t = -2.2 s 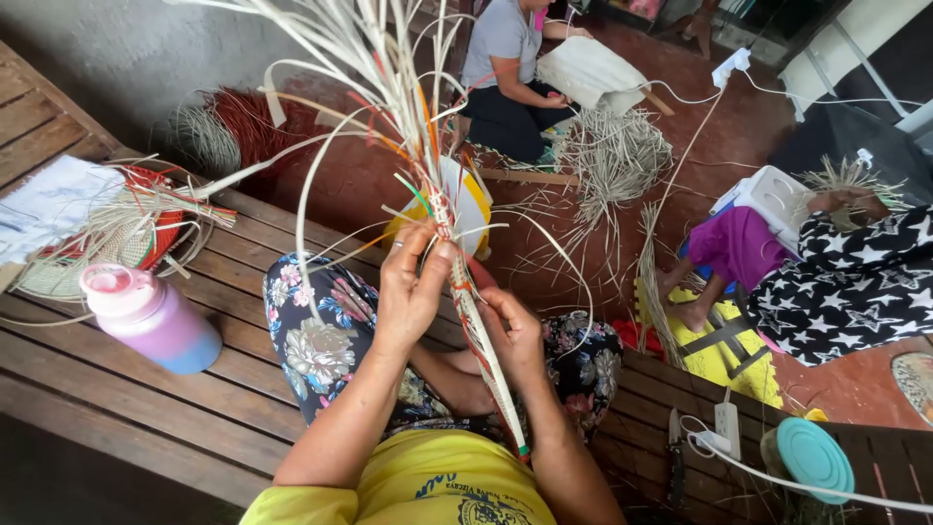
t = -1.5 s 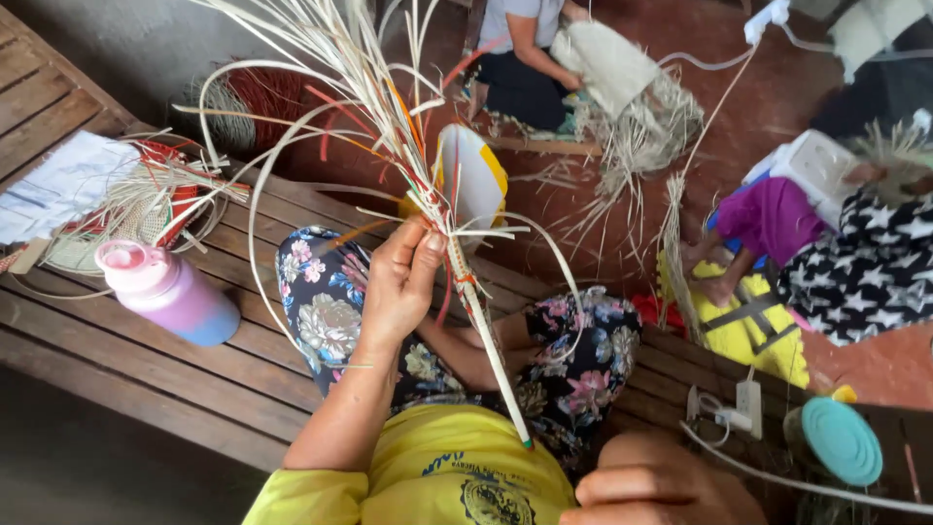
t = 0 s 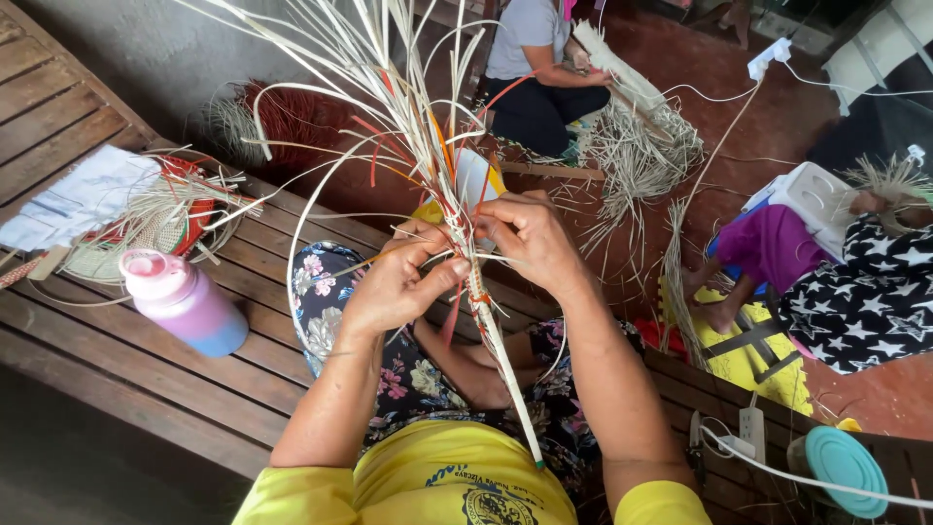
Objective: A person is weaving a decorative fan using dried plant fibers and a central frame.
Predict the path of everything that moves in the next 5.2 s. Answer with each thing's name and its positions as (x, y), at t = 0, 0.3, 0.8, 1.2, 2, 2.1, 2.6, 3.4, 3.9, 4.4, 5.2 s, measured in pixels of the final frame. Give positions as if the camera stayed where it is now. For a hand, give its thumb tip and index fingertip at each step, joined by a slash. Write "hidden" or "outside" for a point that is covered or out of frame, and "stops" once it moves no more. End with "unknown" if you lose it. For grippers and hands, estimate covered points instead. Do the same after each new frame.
woven cream and red fan with loose fiber ends: (478, 296) (470, 293) (473, 294) (472, 299) (487, 294) (491, 295) (510, 297) (521, 314) stops
left hand: (474, 267)/(468, 258) (456, 254)/(457, 262) (459, 258)/(456, 259) (457, 253)/(454, 277) (473, 250)/(476, 254) (481, 250)/(478, 257) (501, 228)/(509, 237) (527, 254)/(527, 250) (524, 251)/(533, 240) (525, 255)/(531, 245) (525, 248)/(521, 260)
right hand: (473, 220)/(463, 224) (476, 242)/(475, 212) (465, 255)/(460, 235) (464, 275)/(455, 273) (494, 257)/(480, 259) (492, 239)/(480, 241) (537, 233)/(533, 217) (560, 249)/(538, 218) (540, 245)/(538, 239) (538, 242)/(546, 216) (527, 281)/(515, 268)

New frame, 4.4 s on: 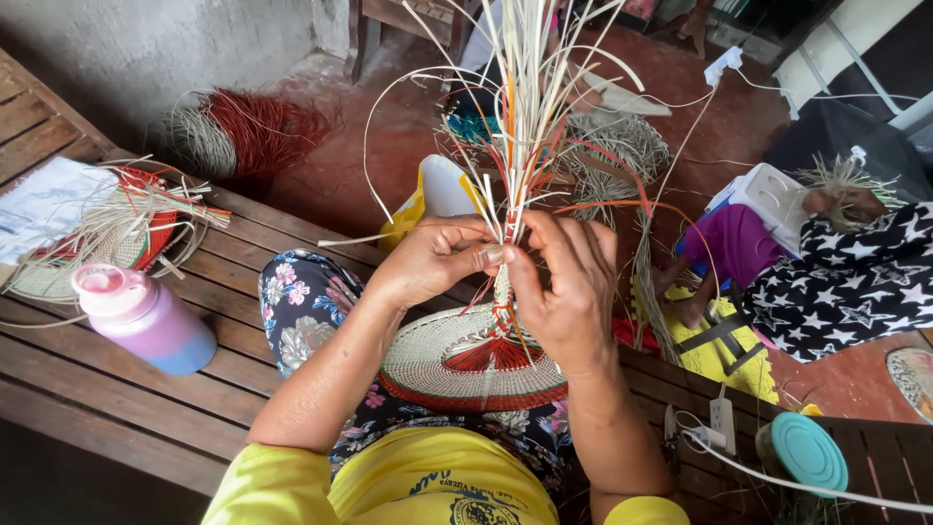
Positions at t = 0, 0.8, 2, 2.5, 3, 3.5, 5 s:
left hand: (501, 258)/(507, 248) (501, 251)/(497, 263) (493, 245)/(483, 267) (500, 243)/(487, 271) (492, 253)/(483, 272) (501, 237)/(495, 245) (497, 239)/(510, 231)
right hand: (513, 245)/(520, 218) (504, 283)/(492, 271) (489, 251)/(487, 240) (517, 264)/(507, 260) (503, 246)/(498, 246) (504, 284)/(491, 270) (505, 244)/(490, 240)

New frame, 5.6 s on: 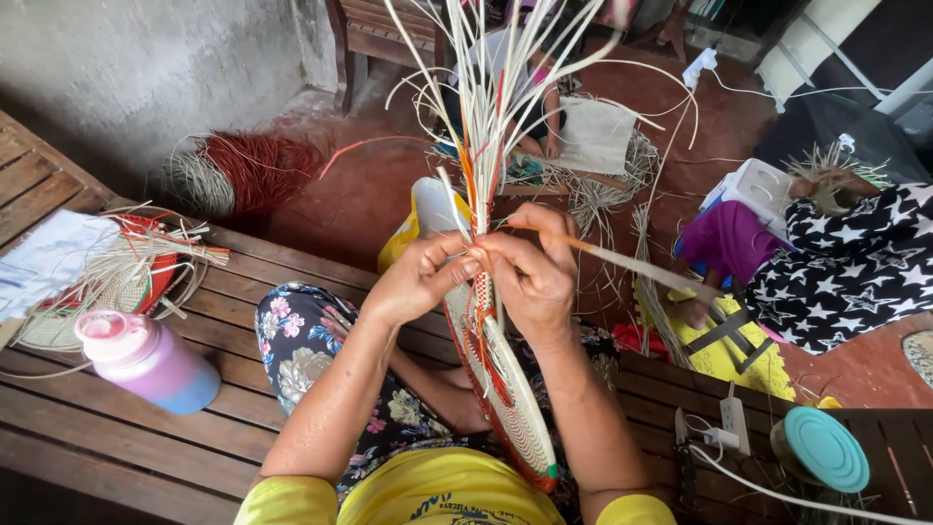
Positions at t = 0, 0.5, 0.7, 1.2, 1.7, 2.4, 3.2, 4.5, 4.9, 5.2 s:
woven cream and red fan with loose fiber ends: (484, 312) (472, 311) (466, 312) (470, 295) (508, 299) (497, 325) (493, 323) (484, 330) stops
left hand: (492, 259)/(486, 268) (466, 253)/(475, 262) (458, 246)/(461, 269) (465, 237)/(464, 234) (482, 227)/(490, 231) (493, 248)/(505, 227) (489, 234)/(502, 228) (483, 247)/(494, 243) (483, 248)/(493, 257) (483, 267)/(486, 261)
right hand: (481, 248)/(482, 244) (477, 265)/(468, 262) (470, 277)/(458, 275) (474, 227)/(469, 216) (518, 207)/(521, 205) (508, 245)/(497, 218) (505, 272)/(499, 249) (480, 294)/(473, 296) (489, 270)/(474, 265) (487, 243)/(483, 241)

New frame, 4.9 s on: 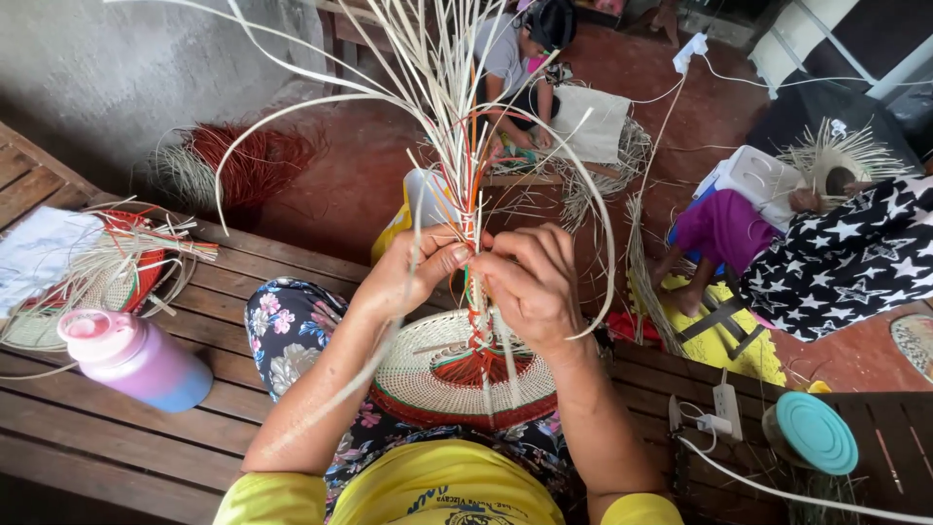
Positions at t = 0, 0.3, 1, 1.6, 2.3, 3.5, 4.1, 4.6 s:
woven cream and red fan with loose fiber ends: (478, 325) (480, 324) (473, 326) (469, 325) (456, 318) (450, 328) (432, 324) (435, 329)
left hand: (476, 240)/(486, 249) (477, 260)/(480, 253) (462, 241)/(474, 246) (453, 253)/(463, 257) (446, 250)/(470, 243) (449, 254)/(456, 272) (425, 266)/(431, 223) (406, 263)/(393, 256)
right hand: (483, 263)/(467, 258) (480, 235)/(476, 233) (470, 271)/(455, 266) (474, 258)/(456, 256) (489, 249)/(481, 245) (467, 280)/(458, 279) (461, 263)/(449, 267) (422, 286)/(419, 261)

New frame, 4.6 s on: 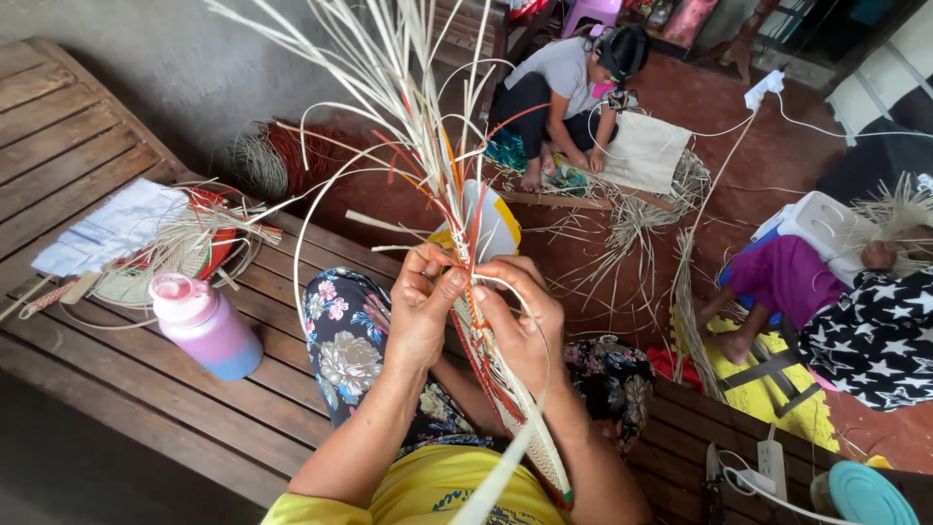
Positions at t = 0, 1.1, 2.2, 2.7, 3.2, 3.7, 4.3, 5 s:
woven cream and red fan with loose fiber ends: (483, 335) (484, 327) (468, 301) (532, 297) (556, 311) (544, 300) (535, 299) (540, 285)
left hand: (461, 268)/(448, 260) (474, 270)/(466, 258) (450, 234)/(451, 229) (566, 240)/(568, 236) (588, 261)/(592, 254) (577, 244)/(576, 238) (561, 243)/(566, 236) (557, 244)/(550, 250)
right hand: (477, 291)/(477, 267) (479, 280)/(477, 260) (454, 243)/(453, 234) (573, 248)/(575, 243) (601, 267)/(602, 261) (582, 255)/(579, 253) (580, 246)/(571, 248) (545, 197)/(544, 201)

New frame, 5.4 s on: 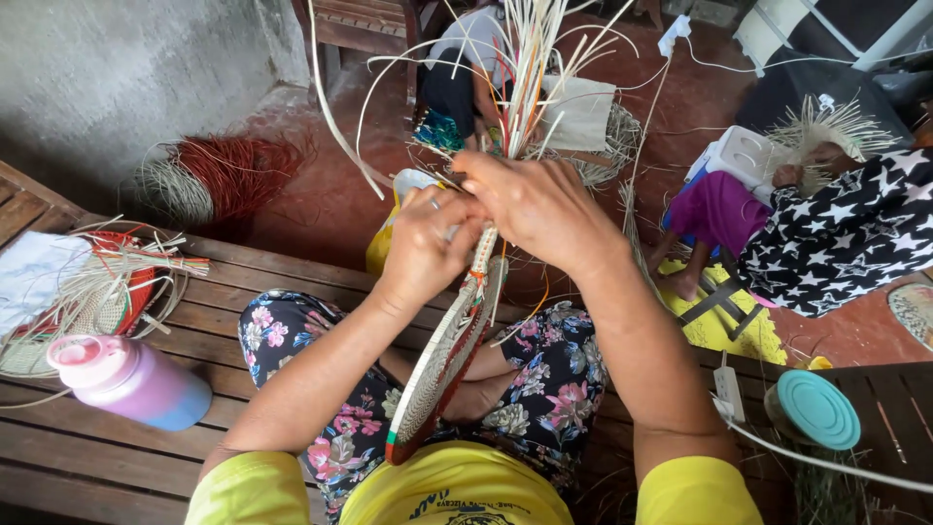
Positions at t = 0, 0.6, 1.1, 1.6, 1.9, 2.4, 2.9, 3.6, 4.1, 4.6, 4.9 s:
woven cream and red fan with loose fiber ends: (477, 276) (464, 280) (466, 282) (468, 288) (461, 289) (473, 293) (480, 301) (476, 292) (481, 290) (487, 304) (475, 295)
left hand: (480, 216)/(480, 216) (450, 211)/(451, 203) (448, 229)/(449, 224) (464, 241)/(466, 239) (445, 215)/(446, 209) (459, 236)/(458, 228) (474, 268)/(477, 265) (462, 229)/(462, 218) (467, 235)/(466, 225) (477, 257)/(482, 255) (458, 227)/(460, 219)
right hand: (479, 185)/(456, 170) (462, 237)/(445, 214) (478, 206)/(449, 193) (469, 190)/(441, 176) (465, 230)/(443, 210) (474, 213)/(449, 207) (472, 205)/(452, 198) (479, 240)/(461, 236) (475, 228)/(460, 220) (461, 193)/(443, 184) (464, 252)/(466, 249)

